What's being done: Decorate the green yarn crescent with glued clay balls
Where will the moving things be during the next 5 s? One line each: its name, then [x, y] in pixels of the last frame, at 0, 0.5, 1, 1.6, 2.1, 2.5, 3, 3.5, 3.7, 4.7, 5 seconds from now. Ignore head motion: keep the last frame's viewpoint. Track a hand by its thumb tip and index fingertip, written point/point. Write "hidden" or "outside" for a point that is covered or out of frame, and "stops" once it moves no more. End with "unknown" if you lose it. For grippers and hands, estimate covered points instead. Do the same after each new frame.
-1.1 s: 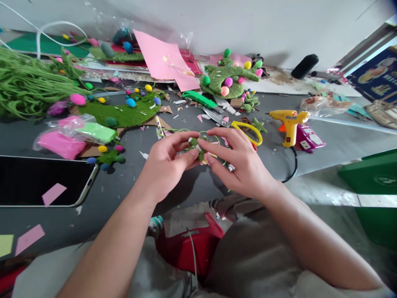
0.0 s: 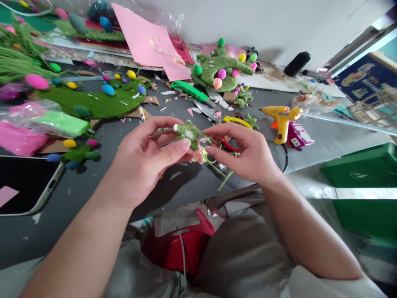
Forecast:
small green yarn-wrapped star: [189, 135] [165, 117] [134, 99] [131, 98] [181, 128] [188, 132] [192, 137] [192, 137] [193, 139] [195, 139] [198, 143]
loose green yarn strand: [217, 166] [218, 160] [233, 141] [230, 148] [219, 152] [217, 158] [218, 157] [219, 157] [219, 158] [223, 155] [225, 157]
left hand: [194, 143]/[184, 128] [168, 121]/[161, 106] [132, 96]/[136, 93] [124, 98]/[123, 97] [183, 140]/[175, 115] [187, 148]/[179, 123] [191, 152]/[185, 128] [194, 151]/[188, 130] [197, 153]/[189, 131] [196, 151]/[195, 130] [196, 151]/[201, 132]
right hand: [206, 147]/[203, 135] [219, 161]/[216, 150] [245, 117]/[250, 115] [275, 101]/[273, 100] [199, 162]/[195, 109] [207, 139]/[205, 134] [212, 138]/[204, 138] [213, 139]/[206, 138] [211, 138]/[209, 143] [206, 143]/[201, 142] [205, 143]/[206, 143]

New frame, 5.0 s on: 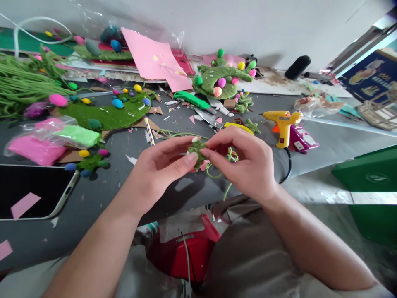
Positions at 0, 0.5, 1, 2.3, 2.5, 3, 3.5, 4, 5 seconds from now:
small green yarn-wrapped star: [198, 151] [193, 146] [190, 144] [191, 151] [189, 151] [190, 152] [193, 153] [192, 154] [168, 140]
loose green yarn strand: [223, 164] [224, 160] [219, 163] [224, 165] [226, 163] [226, 162] [230, 162] [225, 188] [230, 188]
left hand: [196, 159]/[201, 141] [194, 154]/[192, 139] [193, 151]/[190, 138] [195, 148]/[197, 143] [199, 152]/[199, 144] [205, 162]/[202, 145] [202, 157]/[202, 145] [204, 156]/[202, 146] [166, 147]/[175, 126]
right hand: [204, 150]/[205, 151] [201, 166]/[207, 136] [209, 151]/[201, 147] [208, 155]/[194, 154] [209, 154]/[194, 152] [205, 153]/[197, 157] [210, 155]/[198, 160] [210, 158]/[190, 159] [238, 146]/[235, 137]

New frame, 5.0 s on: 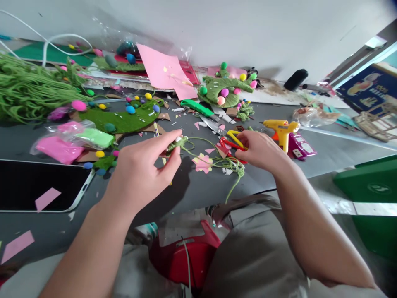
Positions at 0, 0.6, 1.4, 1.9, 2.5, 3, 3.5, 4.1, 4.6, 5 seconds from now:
small green yarn-wrapped star: [177, 144] [168, 144] [167, 142] [193, 146] [200, 156] [199, 155] [199, 157] stops
red and yellow handled scissors: [225, 137] [233, 148] [222, 143] [215, 139] stops
left hand: [176, 151]/[184, 132] [166, 147]/[175, 133] [168, 147]/[177, 131] [198, 147]/[199, 140] [207, 154]/[204, 140] [204, 156]/[205, 141] [206, 157]/[206, 142] [209, 159]/[208, 144] [204, 152]/[204, 141] [204, 151]/[204, 145]
right hand: [239, 151]/[237, 143] [246, 159]/[246, 149] unknown

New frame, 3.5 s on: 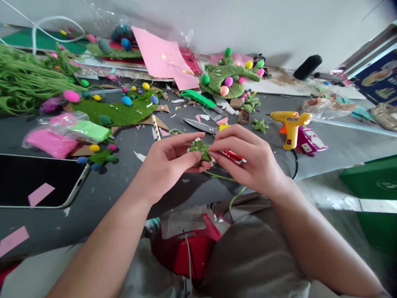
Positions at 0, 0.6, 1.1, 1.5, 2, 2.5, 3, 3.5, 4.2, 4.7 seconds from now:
yellow hot glue gun: [290, 123] [290, 123] [290, 123] [291, 119] hidden [260, 152] [257, 153] [258, 155] [250, 171] [302, 132]
left hand: [207, 151]/[208, 135] [211, 154]/[209, 137] [205, 146]/[205, 134] [204, 144]/[204, 138] [204, 145]/[204, 138] [203, 146]/[202, 139] [203, 145]/[202, 138] [203, 144]/[202, 138] stops
right hand: [218, 155]/[210, 157] [219, 151]/[218, 154] [282, 143]/[306, 157] [276, 129]/[283, 133] [268, 170]/[256, 169] [246, 173]/[245, 174] [244, 173]/[248, 176] [242, 174]/[229, 158] [239, 178]/[251, 187] [281, 142]/[275, 150]

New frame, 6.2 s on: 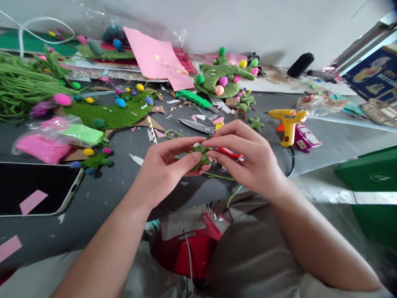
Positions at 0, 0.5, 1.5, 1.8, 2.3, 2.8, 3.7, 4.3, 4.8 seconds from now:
left hand: [207, 153]/[207, 139] [210, 159]/[208, 140] [210, 164]/[209, 140] [209, 160]/[208, 138] [207, 156]/[208, 139] [208, 159]/[207, 138] [206, 159]/[206, 139] [203, 156]/[206, 139] [204, 156]/[206, 138]
right hand: [214, 152]/[201, 149] [215, 149]/[212, 155] [202, 146]/[216, 160] [214, 139]/[223, 154] [218, 156]/[210, 159] [212, 153]/[210, 160] [202, 153]/[214, 165] [199, 151]/[217, 154] [202, 148]/[212, 152]

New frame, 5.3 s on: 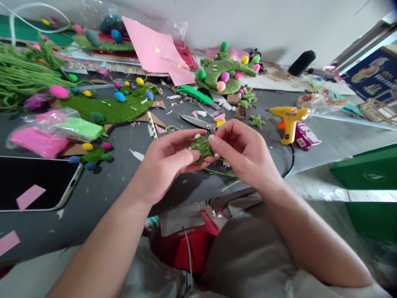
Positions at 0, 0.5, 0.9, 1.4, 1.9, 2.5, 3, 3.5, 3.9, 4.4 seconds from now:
left hand: [206, 152]/[208, 133] [206, 152]/[207, 134] [205, 152]/[208, 134] [202, 151]/[207, 132] [197, 147]/[200, 131] [198, 146]/[202, 131] [198, 144]/[202, 131] [198, 144]/[204, 131] [204, 148]/[205, 131] [218, 173]/[206, 128]
right hand: [204, 142]/[219, 145] [208, 144]/[213, 144] [214, 150]/[206, 151] [216, 151]/[205, 147] [207, 159]/[196, 147] [212, 155]/[200, 142] [212, 153]/[199, 140] [217, 144]/[202, 137] [226, 131]/[227, 137] [226, 138]/[234, 160]

